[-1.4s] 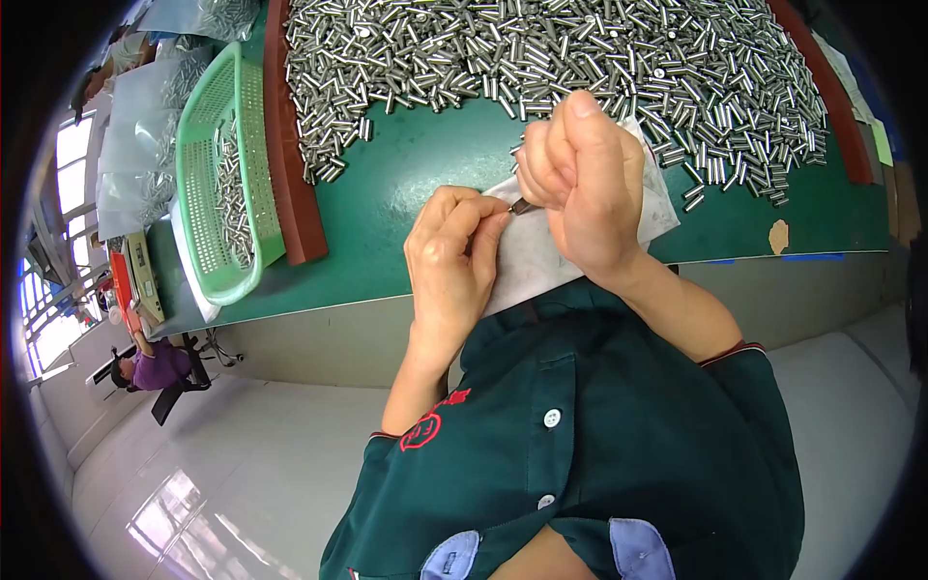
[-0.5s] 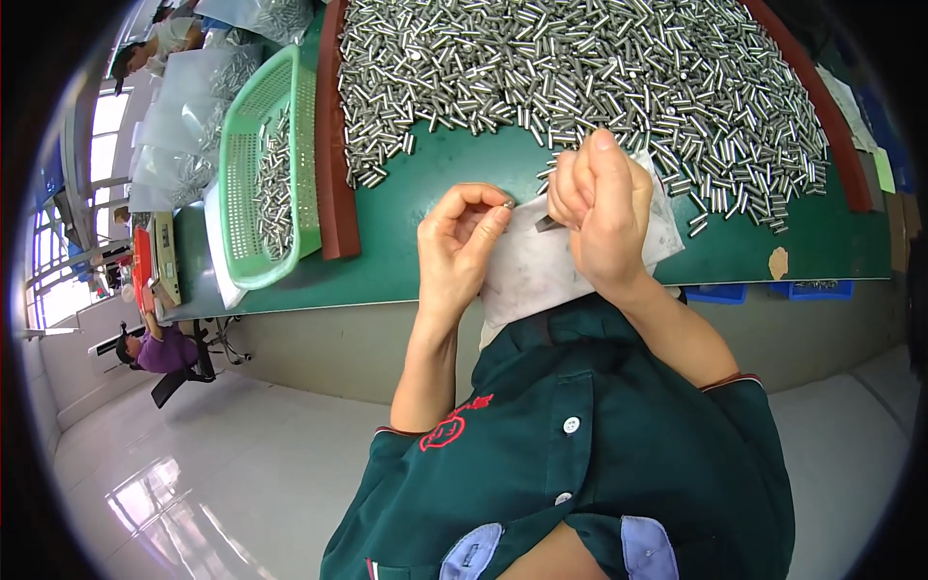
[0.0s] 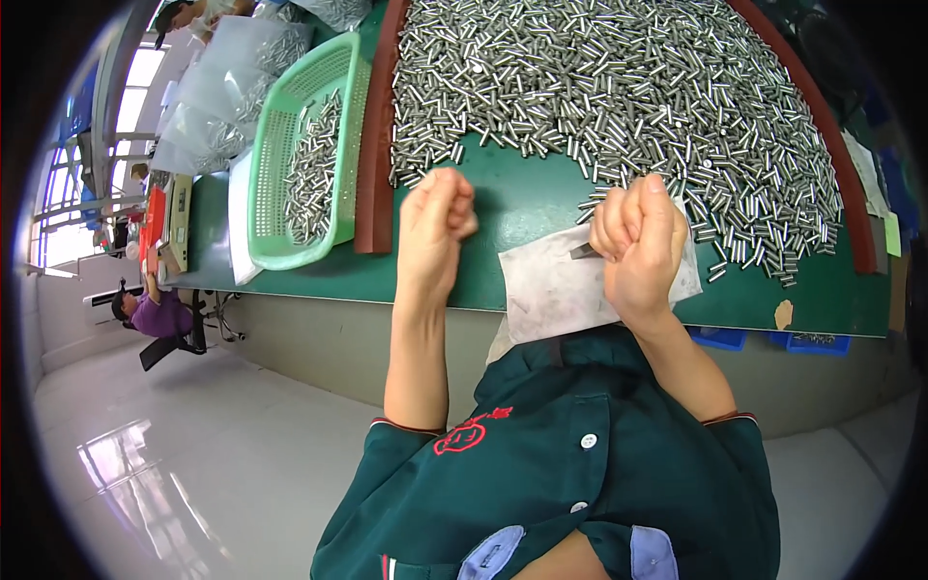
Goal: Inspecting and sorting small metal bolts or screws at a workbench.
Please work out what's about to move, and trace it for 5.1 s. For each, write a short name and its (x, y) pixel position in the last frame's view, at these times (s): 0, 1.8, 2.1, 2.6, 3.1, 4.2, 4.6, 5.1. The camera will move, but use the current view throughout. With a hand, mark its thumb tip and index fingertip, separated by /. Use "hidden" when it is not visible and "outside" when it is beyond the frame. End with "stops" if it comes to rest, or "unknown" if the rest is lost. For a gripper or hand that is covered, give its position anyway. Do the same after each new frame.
small steel pin: hidden (487, 157) (539, 226) (550, 258) (549, 259) (550, 260) (559, 257) (559, 257)
small steel pin: hidden (496, 159) (547, 230) hidden hidden hidden (562, 273) (564, 269)
left hand: (452, 176)/(461, 181) (490, 165)/(497, 162) (531, 232)/(532, 226) (550, 265)/(548, 258) (548, 265)/(548, 258) (548, 266)/(545, 259) (554, 277)/(548, 274) (554, 273)/(545, 273)

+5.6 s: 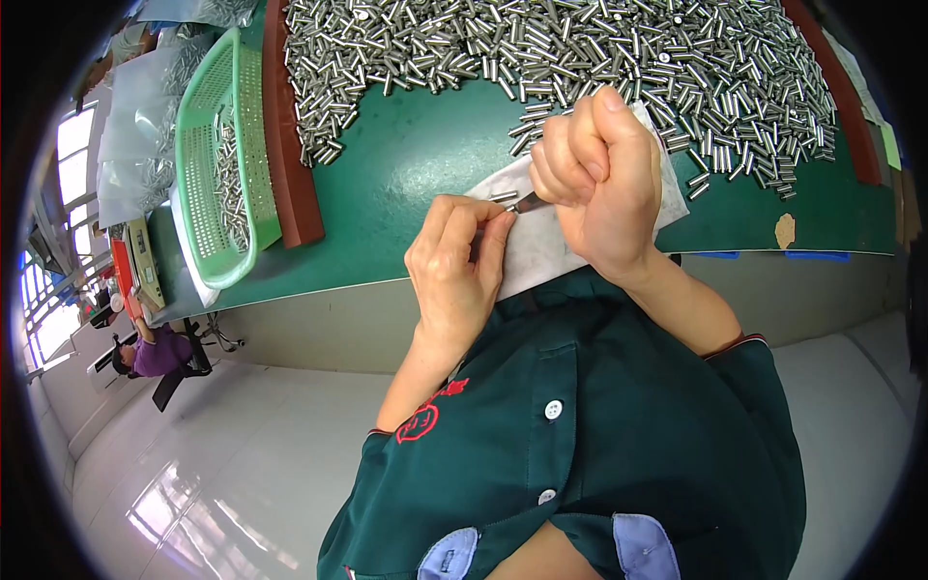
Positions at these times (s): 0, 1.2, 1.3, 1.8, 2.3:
flat metal scraping tool: (532, 202) (559, 199) (559, 199) (559, 195) hidden
small steel pin: (505, 196) hidden hidden (466, 149) (434, 131)
small steel pin: (512, 209) (509, 191) (509, 192) (476, 149) (441, 126)
left hand: (501, 216)/(490, 218) (495, 205)/(498, 190) (495, 202)/(498, 189) (466, 157)/(469, 145) (416, 131)/(449, 111)
right hand: (598, 95)/(598, 171) (651, 112)/(629, 183) (650, 111)/(628, 182) (653, 107)/(634, 177) unknown

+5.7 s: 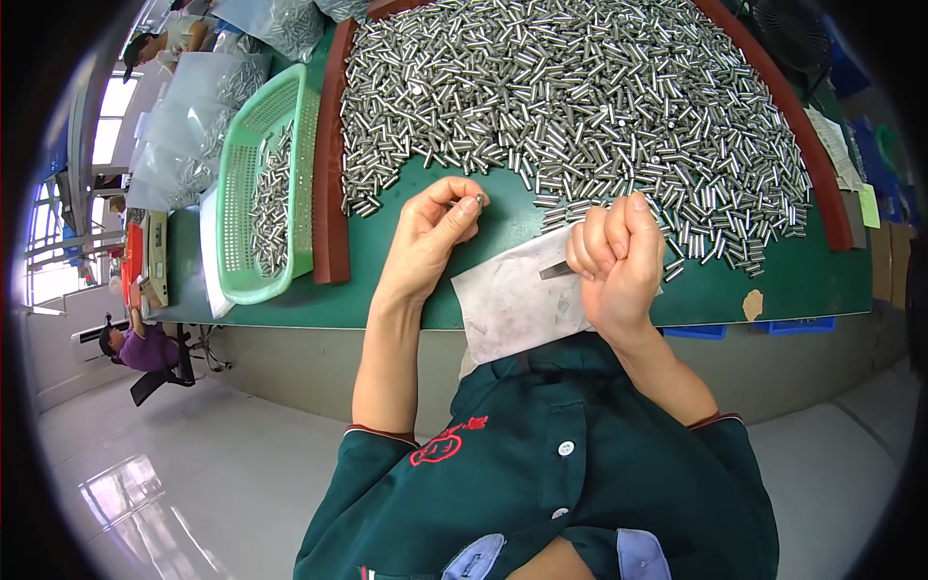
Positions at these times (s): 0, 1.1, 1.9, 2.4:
small steel pin: (480, 199) (502, 181) (496, 184) hidden
left hand: (473, 200)/(479, 203) (495, 186)/(499, 187) (485, 180)/(507, 182) (241, 204)/(252, 192)

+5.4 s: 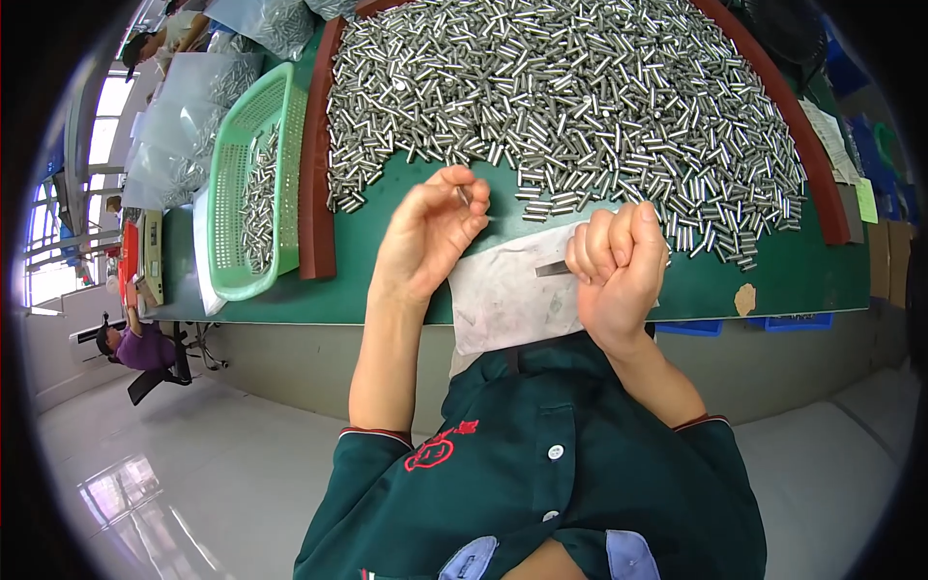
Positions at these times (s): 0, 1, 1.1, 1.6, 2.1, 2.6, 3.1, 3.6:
small steel pin: (464, 194) (511, 226) (512, 224) (498, 201) (460, 189) hidden hidden hidden
small steel pin: hidden hidden hidden hidden hidden (542, 207) (485, 195) (463, 180)
left hand: (447, 187)/(463, 180) (501, 231)/(495, 220) (500, 228)/(495, 219) (490, 203)/(494, 199) (444, 178)/(466, 174) (521, 216)/(518, 209) (472, 193)/(486, 187) (448, 179)/(462, 168)

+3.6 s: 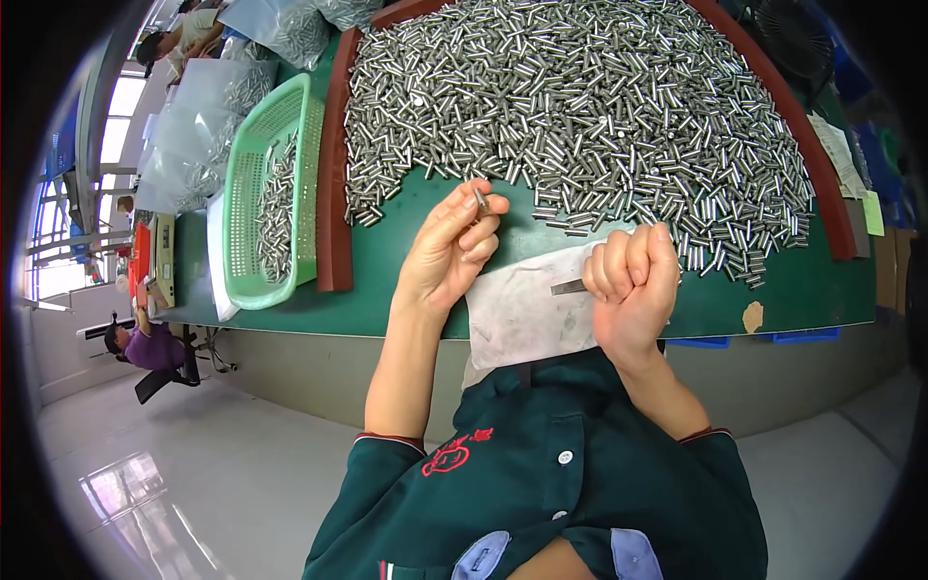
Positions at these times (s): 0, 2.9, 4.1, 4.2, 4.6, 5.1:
small steel pin: hidden (493, 207) (540, 285) stops
left hand: (467, 199)/(481, 188) (480, 197)/(504, 198) (530, 287)/(519, 288) stops

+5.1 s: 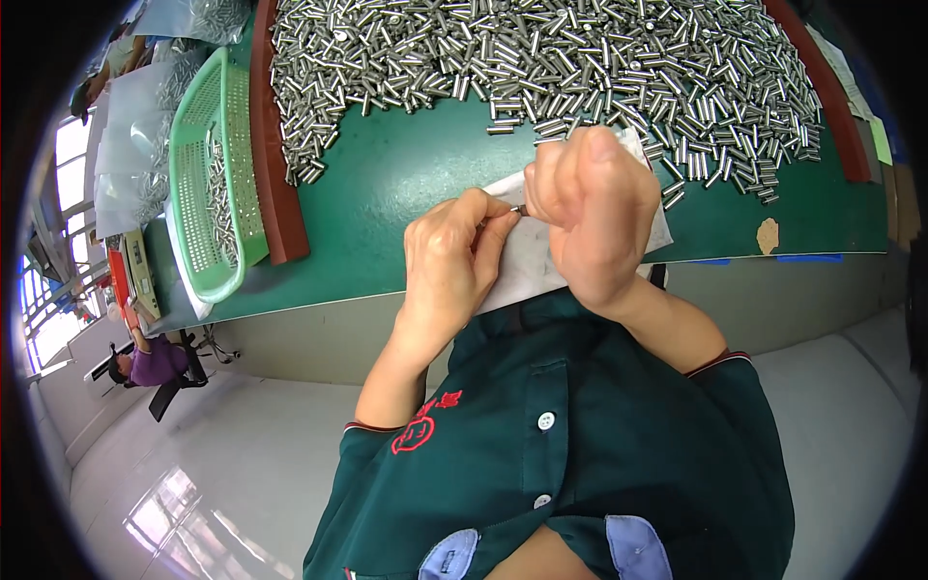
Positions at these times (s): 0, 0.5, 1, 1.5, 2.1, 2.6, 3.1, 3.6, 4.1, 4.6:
flat metal scraping tool: (525, 210) (537, 210) (534, 203) (541, 201) (535, 204) (528, 202) (530, 201) (546, 190) (552, 184) hidden
small steel pin: (515, 209) (478, 195) hidden hidden hidden hidden hidden hidden hidden hidden
left hand: (501, 215)/(490, 220) (474, 200)/(468, 207) (344, 188)/(377, 170) (368, 164)/(387, 129) (439, 187)/(479, 154) (327, 279)/(327, 244) (401, 191)/(432, 148) (303, 364)/(293, 346) (304, 363)/(284, 342) (285, 342)/(286, 326)
right hand: (598, 133)/(578, 207) (609, 116)/(596, 188) (620, 111)/(598, 180) (624, 109)/(606, 184) (620, 108)/(604, 182) (628, 107)/(613, 176) (632, 101)/(616, 170) (639, 94)/(634, 166) (643, 87)/(638, 162) unknown

